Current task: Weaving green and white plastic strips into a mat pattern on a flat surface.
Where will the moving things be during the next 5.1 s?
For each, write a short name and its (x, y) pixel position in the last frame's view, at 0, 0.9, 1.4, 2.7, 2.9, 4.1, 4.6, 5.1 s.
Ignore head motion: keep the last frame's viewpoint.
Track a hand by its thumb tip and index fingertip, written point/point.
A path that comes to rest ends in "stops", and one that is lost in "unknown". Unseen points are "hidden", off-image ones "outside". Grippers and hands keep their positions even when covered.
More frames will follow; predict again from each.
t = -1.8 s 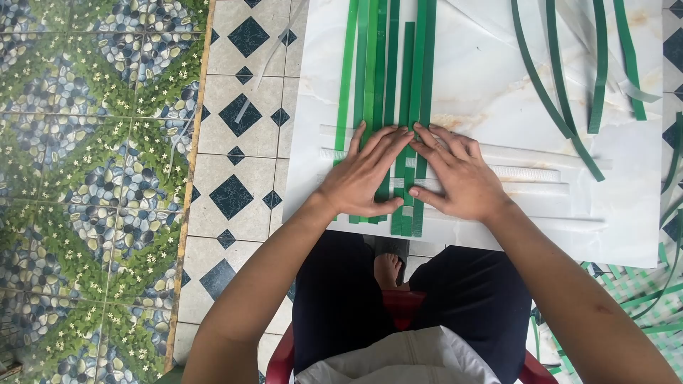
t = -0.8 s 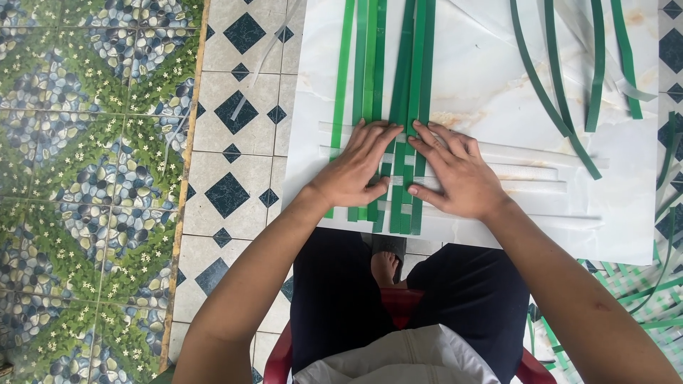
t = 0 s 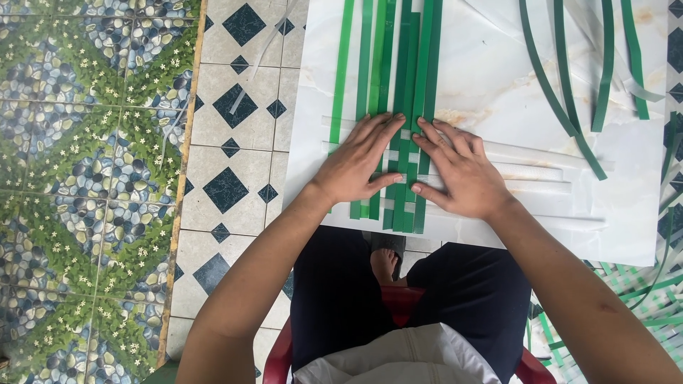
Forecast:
light green plastic strip: (337, 98) (330, 96) (328, 98) (328, 98) (328, 98) (328, 98) (358, 105) (358, 105)
left hand: (405, 176)/(403, 116) (379, 161)/(384, 98) (385, 171)/(398, 98) (374, 164)/(387, 97) (373, 164)/(388, 101) (338, 159)/(318, 86) (356, 172)/(355, 98) (356, 171)/(354, 104)

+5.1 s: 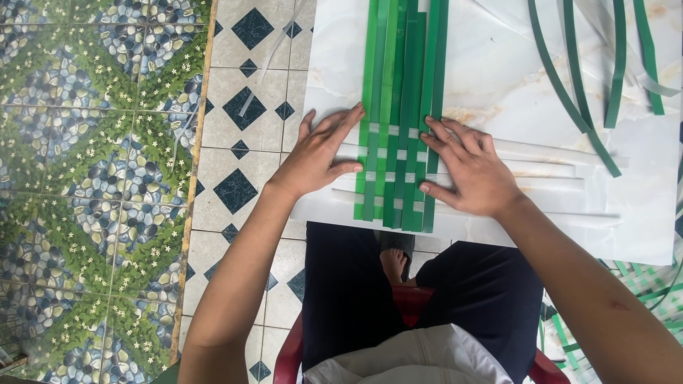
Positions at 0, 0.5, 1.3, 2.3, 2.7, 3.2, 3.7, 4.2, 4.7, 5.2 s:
long dark green plastic strip: (573, 62) (573, 62) (573, 62) (558, 26) (606, 69) (630, 93) (630, 93) (617, 93) outside outside
curved dark green plastic strip: (541, 49) (541, 49) (541, 49) outside (609, 32) (606, 47) (570, 18) (550, 47) stops
shorter curved dark green plastic strip: (620, 45) (620, 45) (620, 45) (620, 45) (648, 5) (646, 24) stops
left hand: (364, 170)/(362, 104) (413, 206)/(396, 150) (399, 225)/(392, 160) (488, 297)/(491, 247) (480, 339)/(501, 335) (473, 337)/(490, 316) (479, 332)/(492, 315) (480, 333)/(490, 314) (483, 335)/(494, 315) (481, 312)/(486, 307)
right hand: (421, 185)/(424, 138) (418, 183)/(422, 137) (406, 184)/(412, 139) (566, 116)/(570, 118) (637, 159)/(639, 158) (652, 153)/(648, 158) (618, 129)/(622, 132) (613, 173)/(628, 183) outside (539, 289)/(520, 283)

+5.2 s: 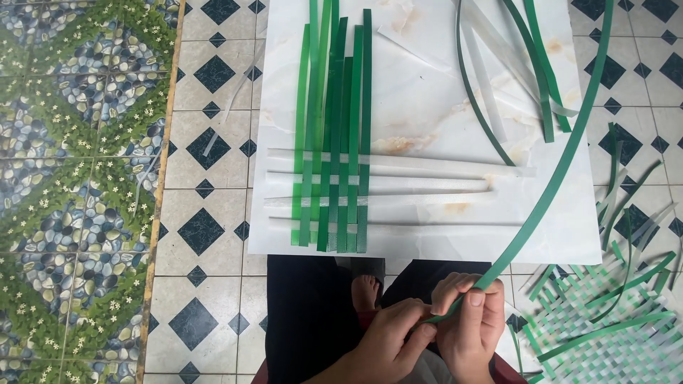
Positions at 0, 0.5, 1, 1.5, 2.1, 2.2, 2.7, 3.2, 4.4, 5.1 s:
long dark green plastic strip: (576, 139) (590, 142) (441, 50) (417, 62) (408, 76) (406, 78) (399, 89) (393, 90) (385, 99) (421, 47)
left hand: (431, 325)/(437, 320) (399, 263)/(398, 246) (372, 174)/(374, 160) (372, 172)/(372, 162) (373, 171)/(374, 162) (373, 172)/(374, 162) (373, 175)/(377, 164) (374, 206)/(375, 165) stops
right hand: (474, 295)/(458, 292) (505, 211)/(533, 211) (429, 76)/(442, 76) (408, 86)/(408, 95) (399, 107)/(409, 108) (398, 113)/(410, 109) (392, 133)/(395, 126) (394, 135)/(396, 127) (386, 146)/(388, 139) (416, 73)/(423, 67)

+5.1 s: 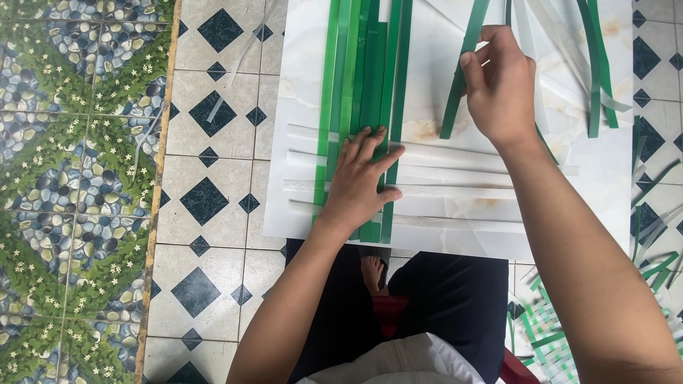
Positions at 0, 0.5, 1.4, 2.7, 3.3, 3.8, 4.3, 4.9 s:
long dark green plastic strip: (476, 21) (463, 45) (450, 58) (443, 78) (469, 86) (440, 105) (418, 110) (419, 119)
left hand: (399, 195)/(403, 150) (398, 196)/(393, 157) (400, 195)/(395, 170) stops
right hand: (467, 52)/(477, 45) (446, 83)/(461, 85) (446, 110)/(450, 97) (439, 134)/(445, 121) (455, 134)/(454, 128) (434, 158)/(441, 150) (416, 155)/(422, 152) (410, 155)/(431, 140)

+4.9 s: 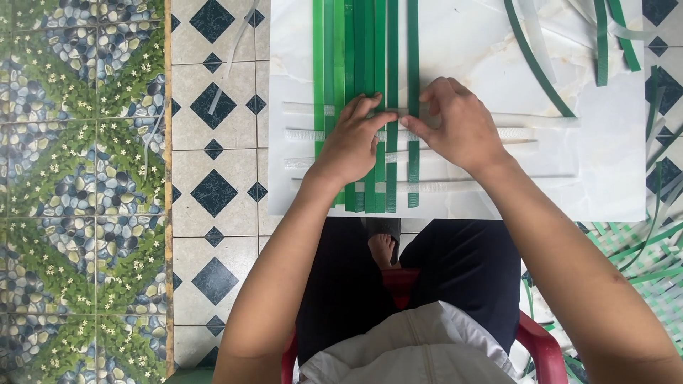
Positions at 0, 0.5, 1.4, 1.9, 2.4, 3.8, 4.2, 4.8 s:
long medium green plastic strip: (329, 69) (329, 69) (329, 69) (329, 69) (328, 55) (334, 57) (328, 57) (328, 58)
long light green plastic strip: (339, 74) (339, 74) (339, 74) (339, 74) (338, 60) stops
long dark green plastic strip: (413, 81) (417, 77) (399, 77) (405, 79) (402, 70) stops
left hand: (373, 138)/(395, 120) (370, 206)/(359, 119) (366, 207)/(360, 127) (367, 202)/(361, 127) (366, 188)/(340, 115) (335, 194)/(325, 101) (325, 194)/(332, 107) (330, 191)/(336, 117)
right hand: (407, 120)/(427, 102) (411, 198)/(414, 121) (388, 216)/(397, 126) (388, 215)/(404, 120) (399, 176)/(398, 127) stops

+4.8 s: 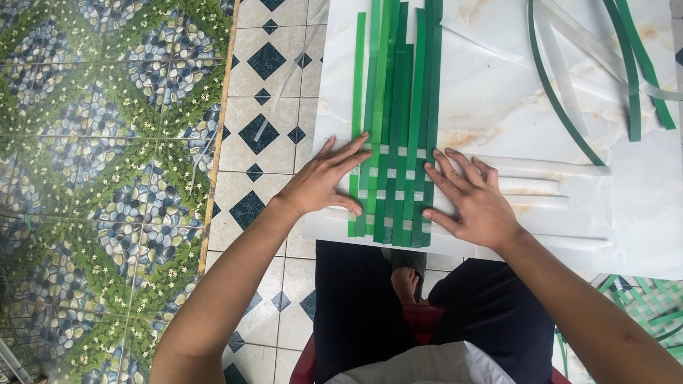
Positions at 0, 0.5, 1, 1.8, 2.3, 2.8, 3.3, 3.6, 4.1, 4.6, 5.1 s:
white plastic strip: (440, 228) (440, 228) (440, 228) (440, 228) (440, 228) (455, 226) (455, 213) (457, 217) (439, 217) stops
left hand: (362, 219)/(373, 154) (371, 225)/(368, 173) (364, 223)/(355, 182) (343, 195)/(354, 176) (344, 191)/(352, 182) (351, 219)/(354, 190) (351, 212)/(354, 189) (352, 210)/(353, 191) (361, 215)/(357, 191) (364, 224)/(361, 174) (361, 224)/(361, 165)
right hand: (424, 212)/(426, 167) (439, 195)/(438, 169) (451, 208)/(456, 190) (447, 199)/(442, 181) (447, 201)/(441, 179) (446, 236)/(443, 179) (444, 222)/(443, 180) (444, 215)/(443, 182) (442, 212)/(443, 180) (430, 203)/(438, 168) (426, 202)/(431, 173)

